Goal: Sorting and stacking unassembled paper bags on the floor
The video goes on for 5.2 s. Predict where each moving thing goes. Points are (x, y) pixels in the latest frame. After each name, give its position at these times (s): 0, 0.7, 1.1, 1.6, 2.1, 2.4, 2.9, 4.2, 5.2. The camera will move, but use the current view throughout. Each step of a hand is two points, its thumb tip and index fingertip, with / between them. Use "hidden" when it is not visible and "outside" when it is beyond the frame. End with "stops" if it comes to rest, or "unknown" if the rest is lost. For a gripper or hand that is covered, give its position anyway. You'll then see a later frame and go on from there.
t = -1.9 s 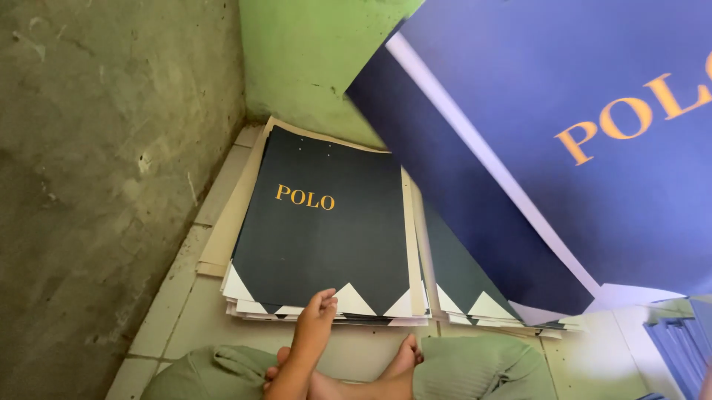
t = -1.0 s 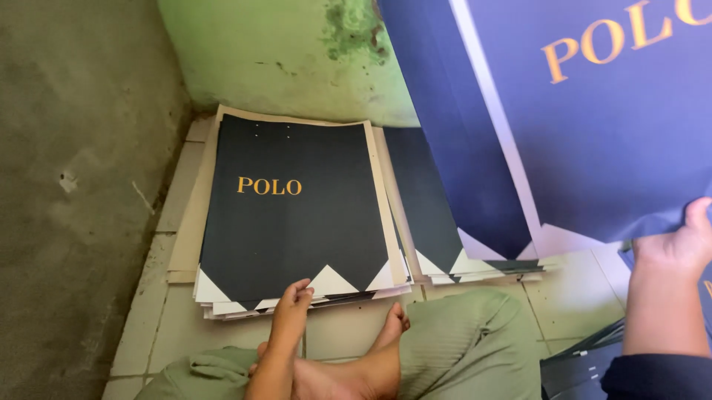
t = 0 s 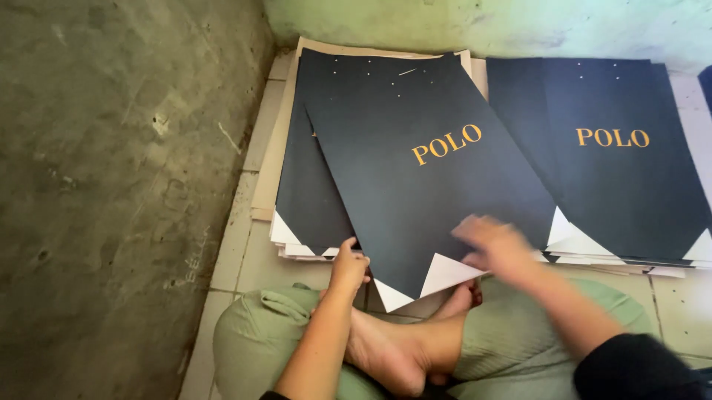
navy POLO paper bag sheet: (428, 172) (422, 172) (423, 173) (417, 175) (427, 100) (424, 95) (420, 99) (457, 138) (465, 148)
left hand: (367, 261)/(353, 241) (360, 261)/(354, 247) (357, 260)/(354, 244) (359, 251)/(356, 239) (347, 243)/(339, 235) (348, 243)/(348, 228) (338, 244)/(338, 232) stops
right hand: (470, 265)/(459, 234) (555, 212)/(551, 200) (557, 218)/(551, 208) (539, 209)/(538, 198) (565, 196)/(562, 186) (570, 195)/(567, 185) (583, 196)/(574, 188) (696, 55)/outside outside

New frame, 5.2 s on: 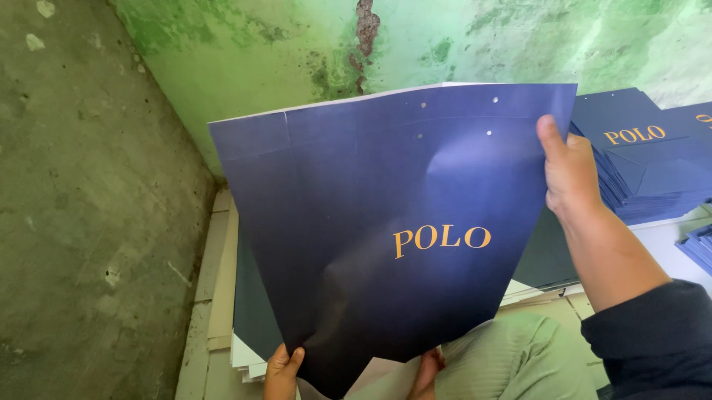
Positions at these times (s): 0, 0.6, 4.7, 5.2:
navy POLO paper bag sheet: (387, 236) (379, 216) (686, 175) (686, 175)
left hand: (302, 352)/(305, 336) (302, 340)/(299, 320) unknown
right hand: (547, 123)/(533, 137) (477, 248)/(481, 246) (537, 271)/(529, 269) (428, 301)/(427, 282)

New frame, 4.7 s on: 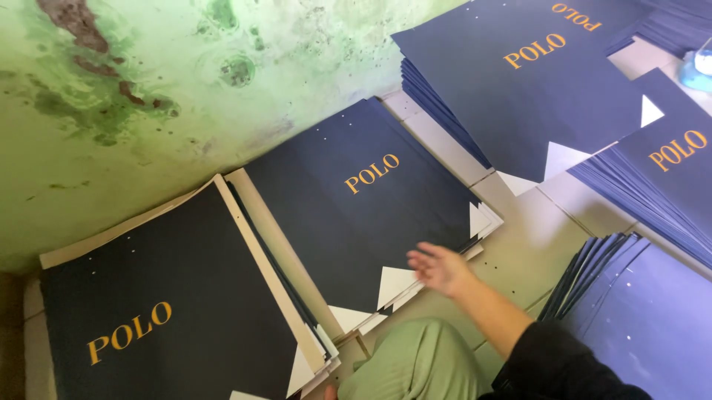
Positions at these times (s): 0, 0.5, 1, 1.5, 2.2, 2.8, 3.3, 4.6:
right hand: (428, 246)/(422, 245) (333, 322)/(328, 300) (345, 307)/(347, 273) (367, 279)/(344, 265) (373, 274)/(363, 263) (356, 296)/(359, 278) (374, 274)/(372, 268) (354, 298)/(354, 275)

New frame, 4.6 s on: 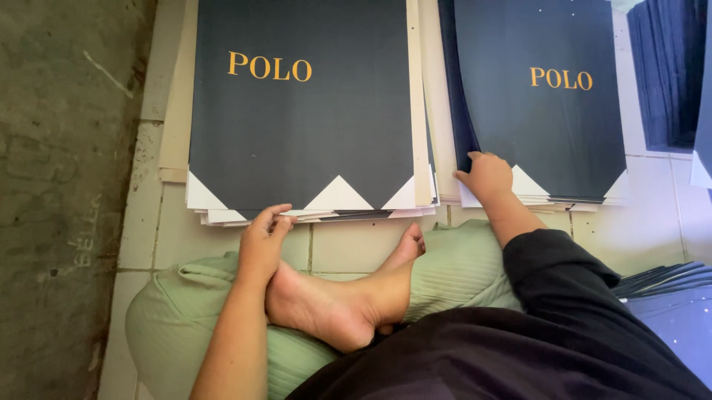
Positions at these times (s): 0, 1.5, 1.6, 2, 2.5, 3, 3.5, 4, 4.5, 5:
right hand: (460, 173)/(470, 155) (485, 165)/(481, 153) (485, 165)/(481, 153) (489, 161)/(480, 137) (459, 171)/(470, 148) (463, 172)/(474, 147) (471, 169)/(476, 146) (477, 166)/(470, 148) (462, 177)/(472, 149) (464, 175)/(472, 148)

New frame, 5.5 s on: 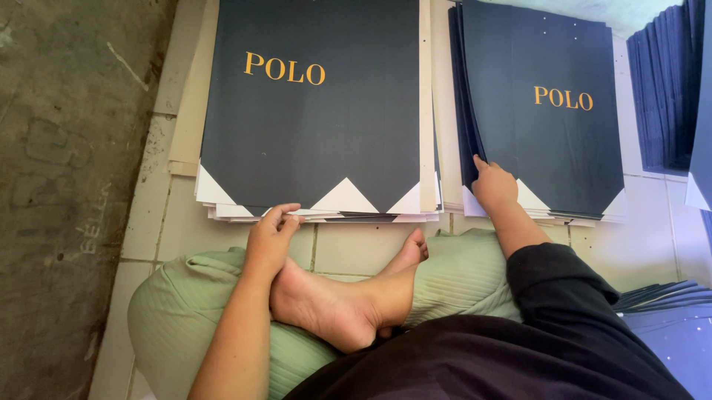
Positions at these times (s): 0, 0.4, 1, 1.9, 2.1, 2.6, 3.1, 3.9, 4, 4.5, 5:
stack of navy POLO paper bag sheets: (542, 114) (541, 114) (541, 115) (543, 116) (546, 117) (548, 117) (550, 121) (554, 123) stops
left hand: (294, 222)/(300, 209) (295, 222)/(301, 209) (295, 222)/(301, 209) (295, 222)/(302, 209) (296, 223)/(302, 209) (296, 222)/(302, 208) (294, 222)/(301, 209) (483, 189)/(466, 189) (485, 178)/(467, 184) (461, 190)/(450, 185) (483, 168)/(465, 180)
right hand: (478, 181)/(477, 154) (470, 185)/(470, 162) (466, 188)/(472, 161) (474, 193)/(477, 157) (478, 193)/(485, 157) (466, 207)/(489, 184) (484, 191)/(495, 196) (492, 185)/(498, 188) (492, 183)/(496, 190) (490, 184)/(494, 192) (496, 179)/(497, 189)

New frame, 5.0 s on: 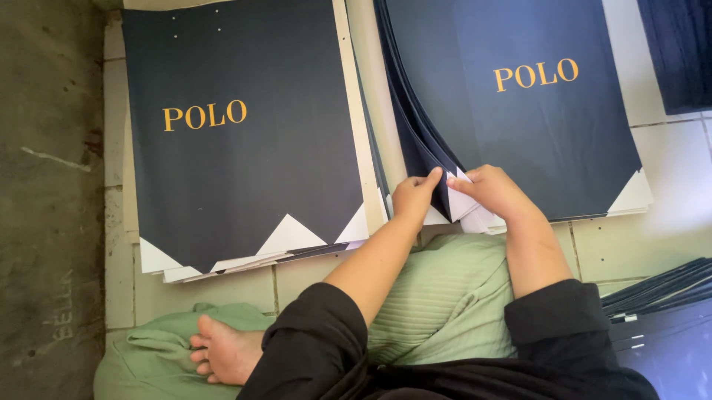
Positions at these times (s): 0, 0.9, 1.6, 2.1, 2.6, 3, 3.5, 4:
stack of navy POLO paper bag sheets: (514, 103) (512, 99) (510, 101) (509, 101) (508, 101) (506, 100) (503, 101) (492, 99)
left hand: (441, 172)/(431, 185) (441, 170)/(430, 184) (420, 184)/(417, 192) (410, 175)/(417, 189) (414, 183)/(419, 194) (409, 167)/(414, 191) (413, 166)/(414, 189) (411, 158)/(415, 174)
right hand: (452, 186)/(461, 193) (453, 180)/(456, 197) (454, 184)/(456, 200) (461, 186)/(463, 199) (457, 189)/(461, 198) (455, 183)/(454, 194) (446, 200)/(437, 191) (428, 196)/(422, 196)

